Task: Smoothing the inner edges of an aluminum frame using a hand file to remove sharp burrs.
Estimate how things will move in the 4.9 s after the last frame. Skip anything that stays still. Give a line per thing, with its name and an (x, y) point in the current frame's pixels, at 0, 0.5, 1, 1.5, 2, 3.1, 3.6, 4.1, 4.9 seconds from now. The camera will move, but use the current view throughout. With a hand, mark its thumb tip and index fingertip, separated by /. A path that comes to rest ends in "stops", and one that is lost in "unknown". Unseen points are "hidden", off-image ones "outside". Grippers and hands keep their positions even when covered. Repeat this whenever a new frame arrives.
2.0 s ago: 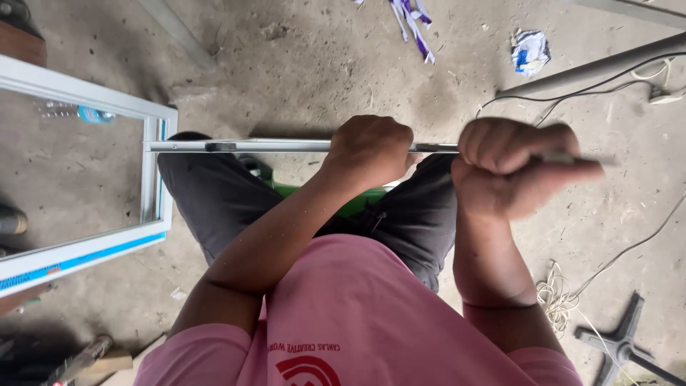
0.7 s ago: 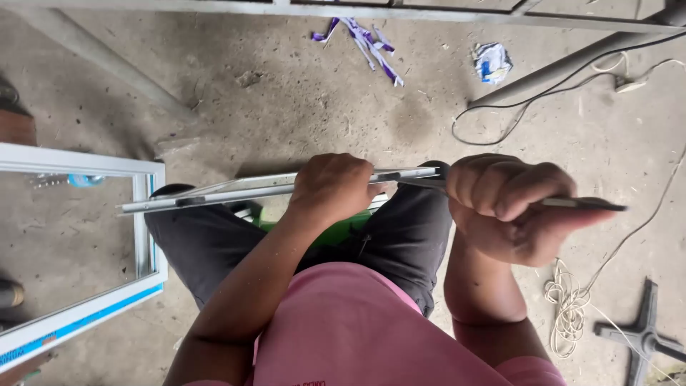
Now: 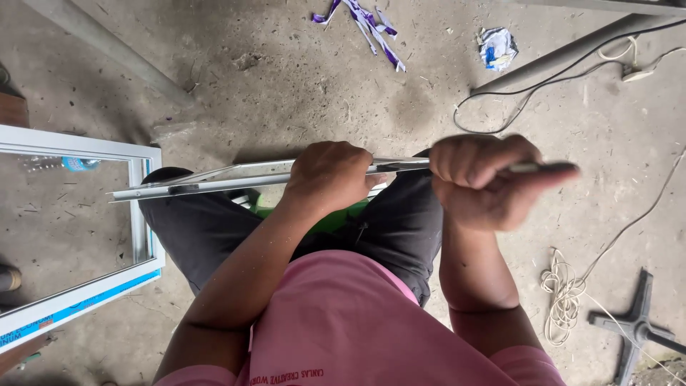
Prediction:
flat metal hand file: (477, 166) (462, 155) (471, 145) (479, 155) (602, 172) (482, 199) (487, 179) (479, 197) (474, 208)
left hand: (382, 179)/(357, 173) (384, 177)/(359, 172) (381, 174)/(353, 172) (382, 175)/(356, 173) (379, 190)/(353, 186) (376, 198)/(359, 196) (384, 185)/(355, 183) (371, 189)/(357, 184) (374, 173)/(357, 163)
right hand: (580, 186)/(492, 191) (547, 145)/(470, 161) (563, 135)/(481, 154) (563, 153)/(477, 172) (667, 272)/(625, 236) (560, 227)/(502, 226) (565, 202)/(494, 204) unknown

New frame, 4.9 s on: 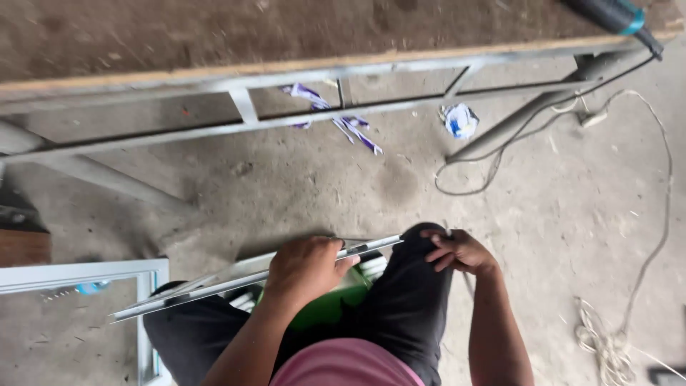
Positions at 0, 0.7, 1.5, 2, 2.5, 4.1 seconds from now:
small white aluminum frame: (263, 272) (267, 242) (260, 212) (254, 221) (248, 224) (259, 252)
flat metal hand file: (465, 273) (445, 292) (453, 301) (455, 243) (460, 300) hidden
left hand: (351, 263)/(336, 255) (283, 244)/(263, 227) (269, 208)/(241, 195) (279, 210)/(254, 195) (282, 214)/(254, 200) (287, 252)/(265, 233)
right hand: (430, 235)/(425, 242) (431, 284)/(438, 263) (441, 280)/(444, 270) (440, 229)/(441, 237) (436, 273)/(445, 254) unknown

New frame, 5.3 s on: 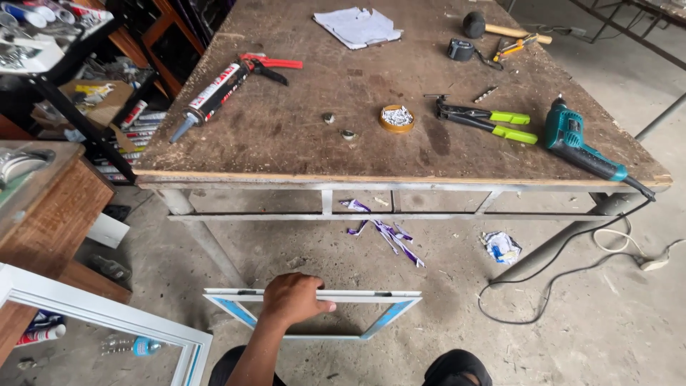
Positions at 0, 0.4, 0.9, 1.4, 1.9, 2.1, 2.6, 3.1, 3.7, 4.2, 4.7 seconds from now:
small white aluminum frame: (312, 311) (312, 316) (310, 312) (304, 329) (297, 344) (302, 345) (309, 357) (317, 347) stops
flat metal hand file: hidden hidden hidden outside (490, 342) (480, 339) (452, 354) (441, 351) (447, 341) (438, 342) (439, 337)
left hand: (334, 310)/(316, 297) (334, 315)/(318, 298) (331, 315)/(317, 298) (324, 339)/(307, 335) (360, 360)/(372, 350) (370, 361)/(356, 360) (378, 382)/(396, 371) (379, 365)/(393, 357) (378, 363)/(390, 362) (381, 365)/(379, 362) (379, 365)/(390, 358)

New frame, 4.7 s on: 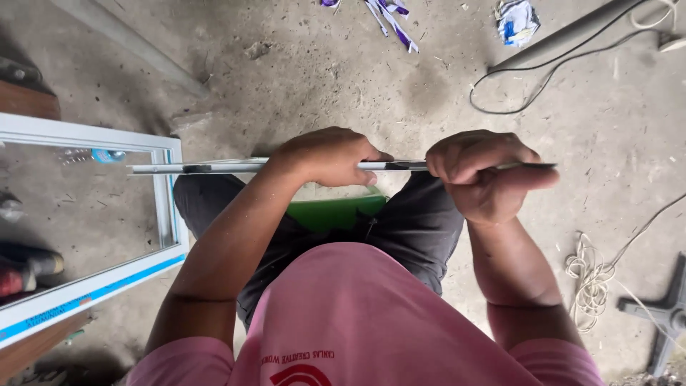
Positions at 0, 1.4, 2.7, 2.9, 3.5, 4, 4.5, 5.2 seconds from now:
flat metal hand file: (472, 165) (485, 174) (418, 127) (431, 140) (416, 142) (410, 136) (422, 144) (516, 190)
left hand: (371, 183)/(383, 172) (376, 180)/(378, 170) (369, 171)/(367, 172) (371, 172)/(368, 169) (374, 179)/(377, 168) stops
right hand: (551, 188)/(461, 192) (567, 190)/(465, 198) (459, 118)/(406, 139) (490, 140)/(424, 145) (468, 135)/(406, 149) (453, 134)/(413, 158) (470, 150)/(417, 164) (515, 175)/(429, 185)

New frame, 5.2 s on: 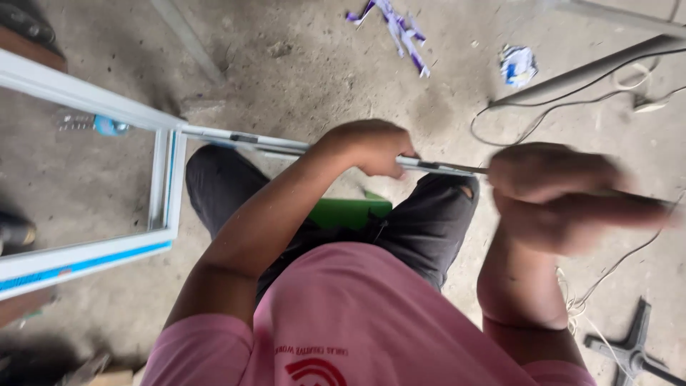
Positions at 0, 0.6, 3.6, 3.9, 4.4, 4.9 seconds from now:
small white aluminum frame: (322, 151) (311, 161) (333, 167) (337, 168) (330, 160) (326, 157)
flat metal hand file: (552, 184) (461, 168) (469, 185) (465, 194) (495, 215) (533, 242)
left hand: (401, 181)/(400, 174) (403, 184)/(400, 177) (399, 187)/(401, 184) (399, 188)/(396, 188) (397, 181)/(391, 175) (396, 179)/(400, 175)
right hand: (554, 169)/(468, 179) (531, 157)/(460, 186) (512, 181)/(461, 194) (491, 191)/(448, 205) (464, 230)/(440, 236) (579, 243)/(532, 247)

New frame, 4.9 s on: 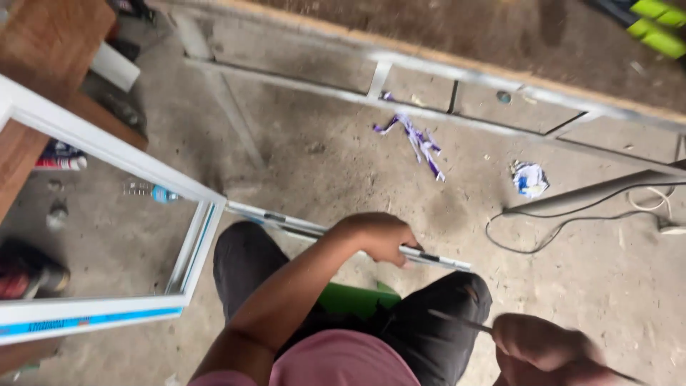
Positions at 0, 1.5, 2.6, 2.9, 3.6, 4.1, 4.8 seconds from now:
small white aluminum frame: (343, 236) (328, 237) (345, 245) (340, 243) (343, 235) (334, 227) (342, 237)
flat metal hand file: (525, 341) (476, 245) (476, 243) (491, 243) (501, 272) (488, 245) (493, 253)
left hand: (403, 263)/(408, 260) (413, 272)/(411, 262) (413, 271)/(412, 264) (408, 276)/(410, 269) (407, 268)/(420, 269) (263, 250)/(311, 255) (414, 271)/(396, 258)
right hand: (567, 348)/(526, 347) (493, 239)/(440, 250) (517, 227)/(452, 240) (542, 231)/(479, 236) (542, 282)/(495, 267) (540, 266)/(482, 253) (547, 266)/(486, 256)

